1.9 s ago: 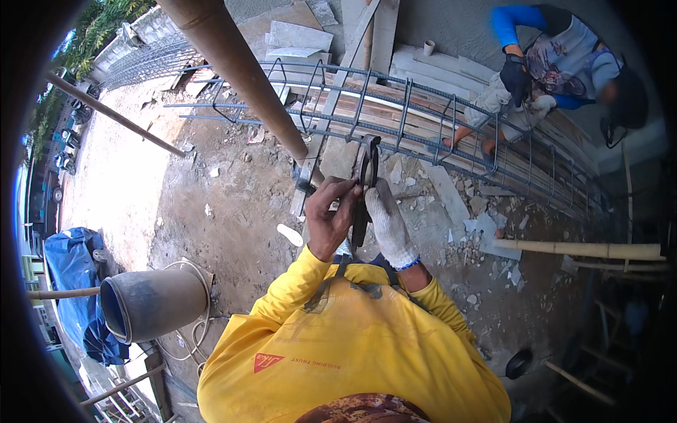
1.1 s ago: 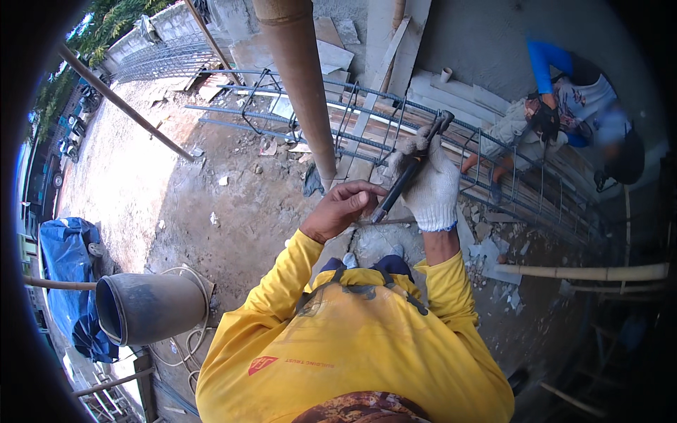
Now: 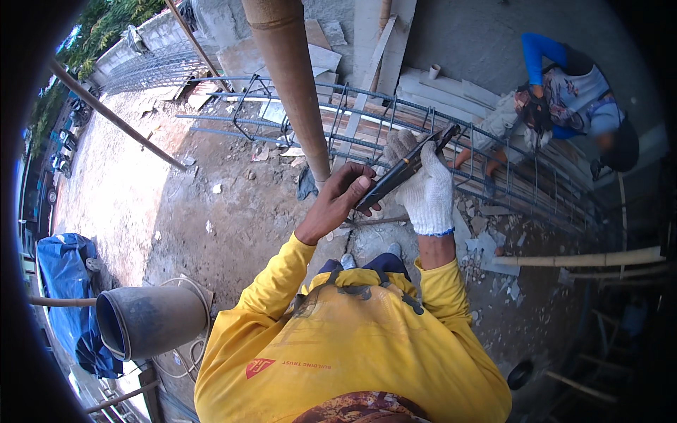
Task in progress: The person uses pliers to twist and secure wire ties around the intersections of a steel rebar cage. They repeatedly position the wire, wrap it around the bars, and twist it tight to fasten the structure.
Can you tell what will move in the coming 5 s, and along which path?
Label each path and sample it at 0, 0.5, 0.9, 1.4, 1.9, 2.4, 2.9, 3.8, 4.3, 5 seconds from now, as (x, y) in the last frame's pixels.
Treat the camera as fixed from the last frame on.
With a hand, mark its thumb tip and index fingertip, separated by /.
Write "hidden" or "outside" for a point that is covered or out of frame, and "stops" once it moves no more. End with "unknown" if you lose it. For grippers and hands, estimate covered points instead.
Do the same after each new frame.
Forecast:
dark metal pliers: (413, 164) (425, 166) (419, 191) (453, 218) (485, 177) (454, 179) stops
thin tie wire: (379, 177) (360, 190) (344, 198) (339, 201) (334, 205) (329, 208) (346, 210) (342, 191) (348, 199) (344, 188)
left hand: (371, 181)/(371, 181) (369, 216)/(364, 205) (307, 218)/(305, 220) (259, 214)/(263, 223) (271, 215)/(277, 224) (292, 217)/(299, 226) (313, 216)/(326, 228) (314, 213)/(323, 212) (317, 214)/(325, 213) (319, 211)/(323, 190)
right hand: (427, 144)/(416, 136) (458, 148)/(445, 137) (420, 188)/(419, 183) (439, 214)/(434, 203) (493, 166)/(492, 160) (423, 176)/(421, 164) (369, 186)/(363, 179) (406, 168)/(398, 152) (396, 164)/(374, 160) (397, 164)/(389, 133)

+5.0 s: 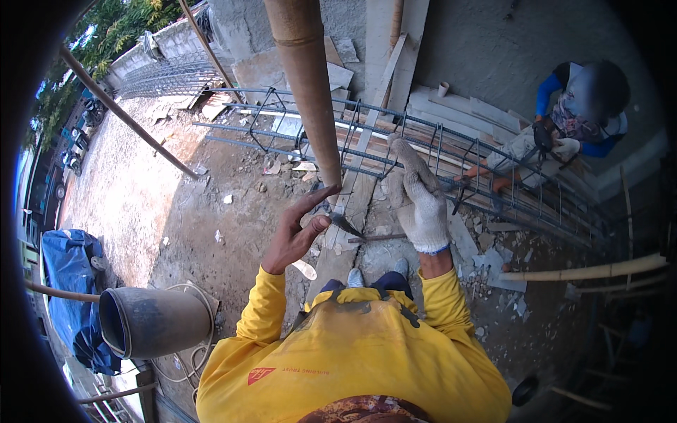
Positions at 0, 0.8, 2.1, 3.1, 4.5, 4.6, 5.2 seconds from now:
thin tie wire: (358, 195) (374, 189) (381, 194) (392, 179) (372, 177) stops
left hand: (334, 215)/(338, 196) (362, 193)/(370, 182) (380, 205)/(384, 193) (389, 190)/(392, 194) (334, 198)/(341, 183) (331, 199)/(336, 186) (307, 198)/(310, 183)
right hand: (407, 174)/(399, 145) (373, 184)/(368, 166) (362, 209)/(365, 179) (405, 166)/(403, 164) (418, 188)/(405, 174) (420, 192)/(410, 179) (431, 182)/(421, 182)

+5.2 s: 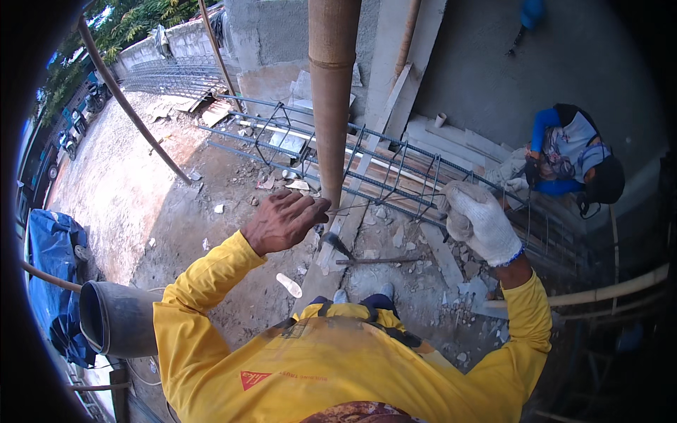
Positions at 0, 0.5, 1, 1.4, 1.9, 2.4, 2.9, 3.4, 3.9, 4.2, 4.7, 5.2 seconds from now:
thin tie wire: (385, 200) (370, 207) (375, 233) (348, 239) (330, 242) (344, 236) (354, 246) (347, 271) (344, 253) (354, 264) (358, 254) (334, 250)
left hand: (317, 217)/(323, 203) (338, 213)/(337, 214) (305, 247)/(312, 232) (283, 221)/(292, 200) (303, 217)/(303, 231) (320, 251)/(320, 225) (322, 270)/(332, 272) (316, 274)/(313, 271) (332, 250)/(345, 266) (329, 275)/(342, 258) (330, 286)/(329, 273) (278, 268)/(286, 256)
right hand: (434, 211)/(424, 211) (417, 230)/(405, 210) (420, 242)/(414, 237) (430, 244)/(417, 230) (389, 262)/(370, 248) (365, 246)/(358, 227) (399, 248)/(386, 241) (403, 259)/(385, 248) (371, 250)/(357, 238) (371, 268)/(361, 261) (394, 255)/(382, 245) (413, 238)/(398, 233)

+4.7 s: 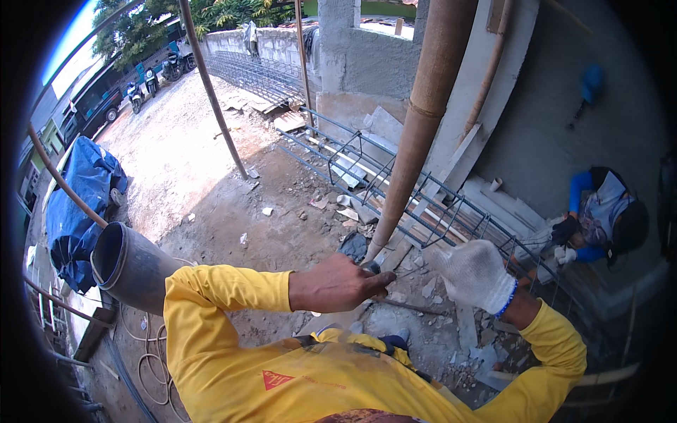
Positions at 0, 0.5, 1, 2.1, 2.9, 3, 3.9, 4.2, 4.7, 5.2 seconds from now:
thin tie wire: (410, 272) (397, 259) (414, 241) (406, 217) (407, 206) (407, 204) (405, 238) (400, 247) (397, 237) (402, 252)
left hand: (378, 293)/(378, 284) (347, 259)/(354, 253) (338, 261)/(348, 245) (315, 224)/(320, 204) (317, 210)/(315, 197) (316, 211)/(317, 201) (380, 237)/(391, 246) (371, 255)/(383, 235) (372, 246)/(380, 236) (360, 252)/(366, 241)
right hand: (440, 280)/(433, 269) (462, 266)/(450, 259) (470, 241)/(458, 229) (487, 250)/(481, 244) (502, 222)/(495, 219) (497, 228)/(491, 223) (434, 248)/(421, 237) (424, 252)/(418, 250) (421, 247)/(420, 229) (447, 279)/(441, 275)

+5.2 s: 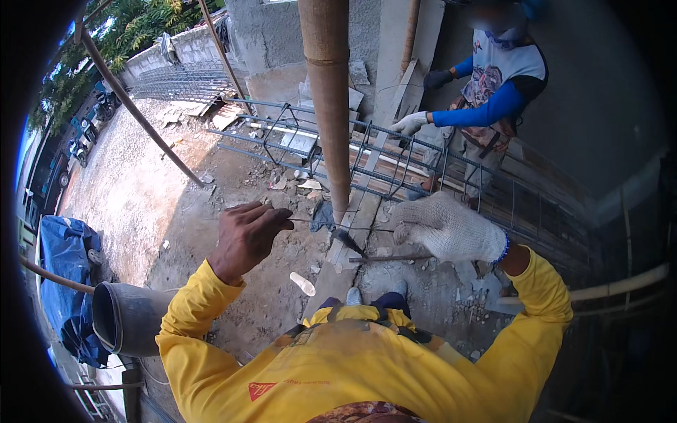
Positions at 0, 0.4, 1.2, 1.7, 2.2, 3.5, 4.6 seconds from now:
thin tie wire: (343, 226) (350, 240) (342, 243) (364, 239) (411, 245) (384, 161) (409, 156)
left hand: (298, 239)/(298, 227) (276, 235)/(276, 226) (267, 226)/(264, 219) (298, 251)/(297, 234) (384, 256)/(390, 252) (378, 182)/(379, 185) (401, 166)/(394, 170)
right hand: (404, 241)/(396, 237) (431, 244)/(429, 238) (426, 252)/(420, 248) (430, 248)/(425, 244) (437, 234)/(436, 222) (481, 129)/(485, 129) (454, 149)/(460, 144)

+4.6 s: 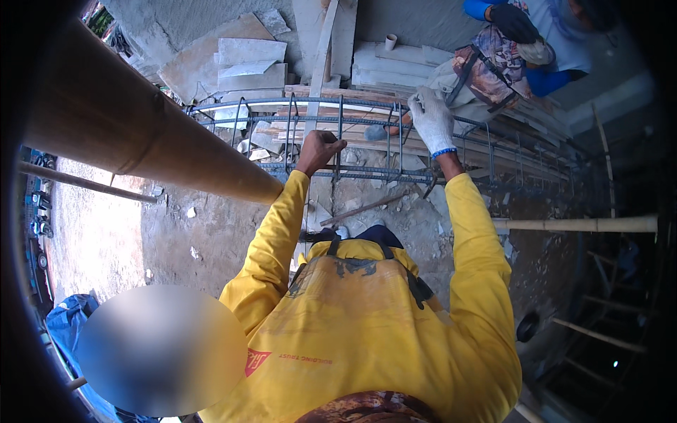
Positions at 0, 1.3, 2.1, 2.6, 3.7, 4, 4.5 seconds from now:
thin tie wire: (351, 125) (299, 201) (332, 165) (335, 169) (343, 177) (346, 173) (341, 168)
left hand: (343, 142)/(337, 147) (277, 236)/(282, 223) (327, 178)/(331, 172) (337, 177)/(336, 175) (335, 177)/(335, 178) (336, 171)/(333, 174) (337, 171)/(333, 173)
right hand: (408, 106)/(415, 97) (337, 165)/(342, 154) (338, 165)/(336, 143) (337, 167)/(337, 157) (359, 188)/(349, 181) (360, 186)/(347, 178) (344, 173)/(346, 164)

